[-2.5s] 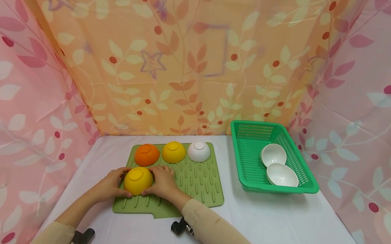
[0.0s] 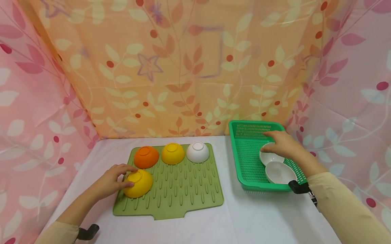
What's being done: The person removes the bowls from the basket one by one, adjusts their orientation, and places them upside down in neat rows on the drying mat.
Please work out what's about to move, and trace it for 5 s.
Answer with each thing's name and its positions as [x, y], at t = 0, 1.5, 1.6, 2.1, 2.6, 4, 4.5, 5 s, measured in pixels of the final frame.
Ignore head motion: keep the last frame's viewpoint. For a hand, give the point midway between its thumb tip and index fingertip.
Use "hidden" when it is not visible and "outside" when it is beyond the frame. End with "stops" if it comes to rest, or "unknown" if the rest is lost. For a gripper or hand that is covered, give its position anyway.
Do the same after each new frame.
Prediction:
white bowl: [271, 155] [265, 149] [265, 149] [263, 149] [263, 140] [233, 145] [211, 164] [200, 177]
right hand: [262, 142] [266, 149] [266, 150] [265, 150] [263, 141] [232, 147] [210, 166] [199, 180]

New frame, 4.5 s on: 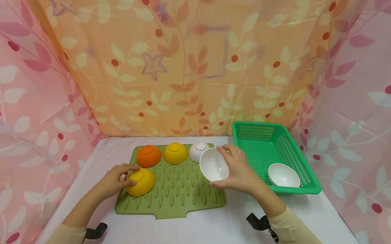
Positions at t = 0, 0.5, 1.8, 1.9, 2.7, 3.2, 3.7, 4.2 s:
white bowl: [214, 165] [203, 178] [198, 182] [198, 182] [196, 182] [193, 182] [187, 176] [189, 177]
left hand: [136, 177] [136, 177] [170, 179] [175, 183] [186, 186] [185, 186] [180, 181] [180, 185]
right hand: [213, 167] [202, 180] [197, 185] [197, 184] [195, 185] [193, 186] [194, 178] [197, 176]

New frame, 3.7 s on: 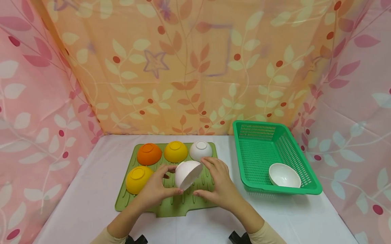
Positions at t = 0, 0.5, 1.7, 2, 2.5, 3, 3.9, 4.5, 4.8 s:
white bowl: [188, 175] [190, 176] [192, 178] [190, 180] [186, 176] [176, 170] [171, 174] stops
left hand: [181, 180] [181, 183] [182, 181] [183, 183] [178, 179] [168, 174] [164, 177] stops
right hand: [195, 178] [198, 176] [197, 178] [194, 180] [192, 178] [181, 171] [176, 176] stops

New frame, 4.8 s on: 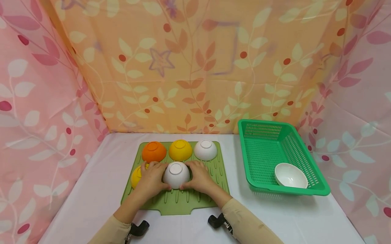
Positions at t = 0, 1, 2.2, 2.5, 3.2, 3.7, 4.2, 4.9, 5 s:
left hand: [169, 178] [175, 170] stops
right hand: [180, 176] [181, 177] [202, 176] [220, 173] [269, 170] [285, 172] [290, 178] [287, 174] [287, 174]

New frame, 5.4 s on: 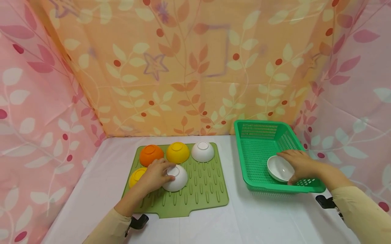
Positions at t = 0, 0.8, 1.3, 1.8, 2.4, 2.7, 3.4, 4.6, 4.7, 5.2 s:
white bowl: [281, 169] [276, 153] [254, 157] [224, 171] [203, 186] [201, 189] [204, 185] [202, 181] stops
left hand: [174, 174] [174, 173] [174, 173] [174, 174] [173, 174] [173, 173] [172, 174] [192, 184] [192, 185] [191, 182]
right hand: [282, 170] [277, 154] [255, 159] [225, 173] [204, 188] [202, 191] [204, 188] [204, 185] stops

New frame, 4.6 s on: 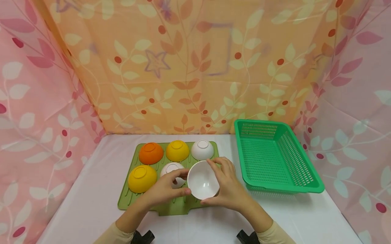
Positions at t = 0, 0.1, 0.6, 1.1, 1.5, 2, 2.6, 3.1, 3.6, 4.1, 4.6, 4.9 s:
white bowl: [203, 180] [202, 180] [201, 180] [196, 172] [198, 175] [199, 178] [200, 174] [199, 176] [200, 173] [202, 168] [204, 169] [205, 171]
left hand: [191, 183] [192, 184] [191, 181] [188, 180] [189, 182] [191, 185] [190, 178] [189, 178] [192, 176] [195, 169] [197, 172] [198, 174]
right hand: [204, 184] [203, 185] [202, 184] [207, 172] [205, 175] [203, 179] [205, 175] [205, 177] [207, 175] [207, 169] [209, 171] [210, 172]

